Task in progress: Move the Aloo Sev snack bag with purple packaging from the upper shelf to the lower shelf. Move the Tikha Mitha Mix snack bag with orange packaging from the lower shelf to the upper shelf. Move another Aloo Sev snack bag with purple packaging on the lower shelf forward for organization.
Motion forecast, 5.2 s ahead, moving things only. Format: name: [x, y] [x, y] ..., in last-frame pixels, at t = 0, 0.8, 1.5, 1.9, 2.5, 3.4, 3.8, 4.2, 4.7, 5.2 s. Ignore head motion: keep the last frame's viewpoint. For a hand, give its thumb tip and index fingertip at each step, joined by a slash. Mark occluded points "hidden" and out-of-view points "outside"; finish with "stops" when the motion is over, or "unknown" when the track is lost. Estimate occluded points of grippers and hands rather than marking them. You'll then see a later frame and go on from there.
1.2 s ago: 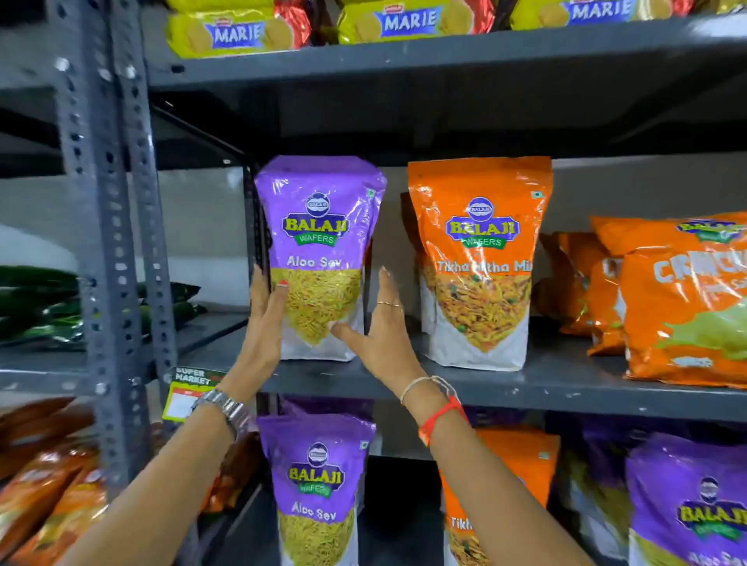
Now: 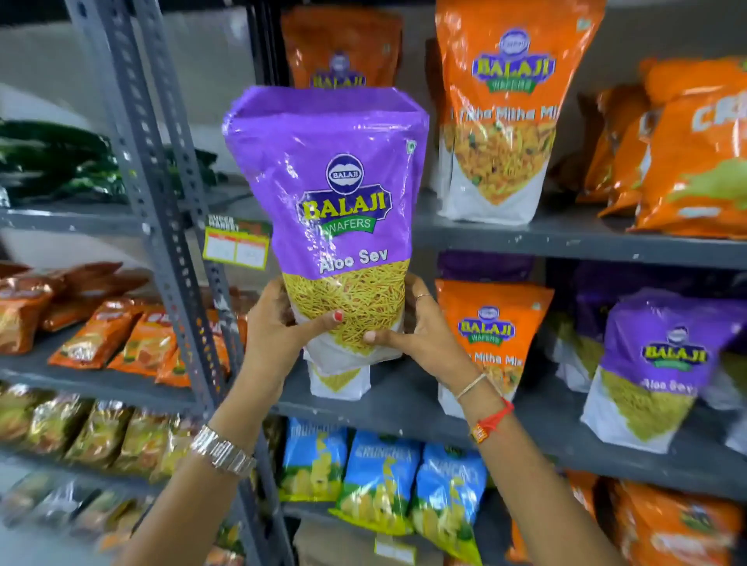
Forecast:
purple Aloo Sev snack bag: [338, 233] [394, 344] [390, 335] stops
orange Tikha Mitha Mix snack bag: [488, 348] [488, 348] [488, 348] [484, 336] [463, 335] [329, 75] [327, 105] [327, 103] hidden hidden
left hand: [340, 318]/[315, 278] [402, 394]/[371, 373] [458, 379]/[450, 357] [470, 380]/[447, 356] [441, 391]/[420, 363] [312, 131]/[293, 120] [312, 147]/[297, 139] [310, 147]/[283, 134] [347, 298]/[338, 287] [385, 370]/[364, 360]
right hand: [369, 339]/[385, 283] [407, 409]/[415, 363] [482, 383]/[525, 370] [481, 393]/[506, 370] [471, 399]/[494, 375] [339, 140]/[366, 129] [336, 152]/[358, 148] [342, 156]/[372, 144] [429, 315]/[434, 306] [400, 360]/[418, 356]

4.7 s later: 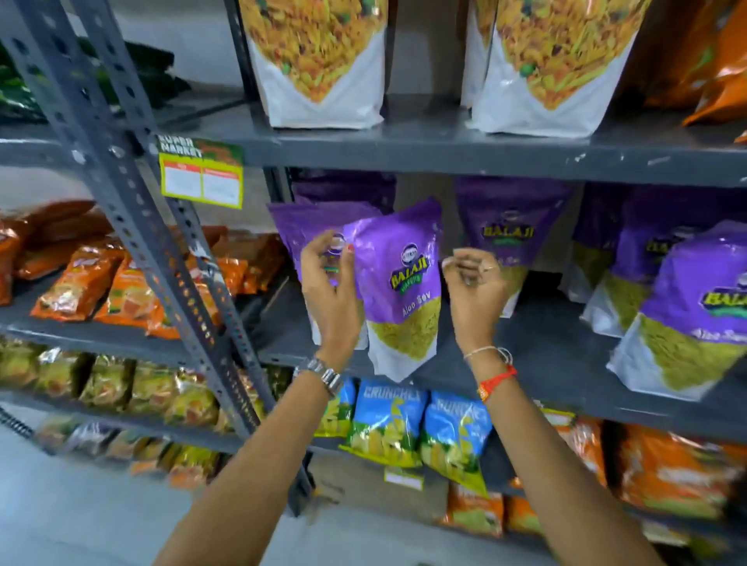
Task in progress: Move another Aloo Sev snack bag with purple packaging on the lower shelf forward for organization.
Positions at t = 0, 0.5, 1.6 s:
purple Aloo Sev snack bag: [399, 289] [400, 284] [510, 280]
left hand: [347, 246]/[335, 232] [394, 326]/[370, 313] [481, 305]/[476, 300]
right hand: [447, 263]/[455, 252] [411, 313]/[430, 305] [503, 316]/[533, 322]

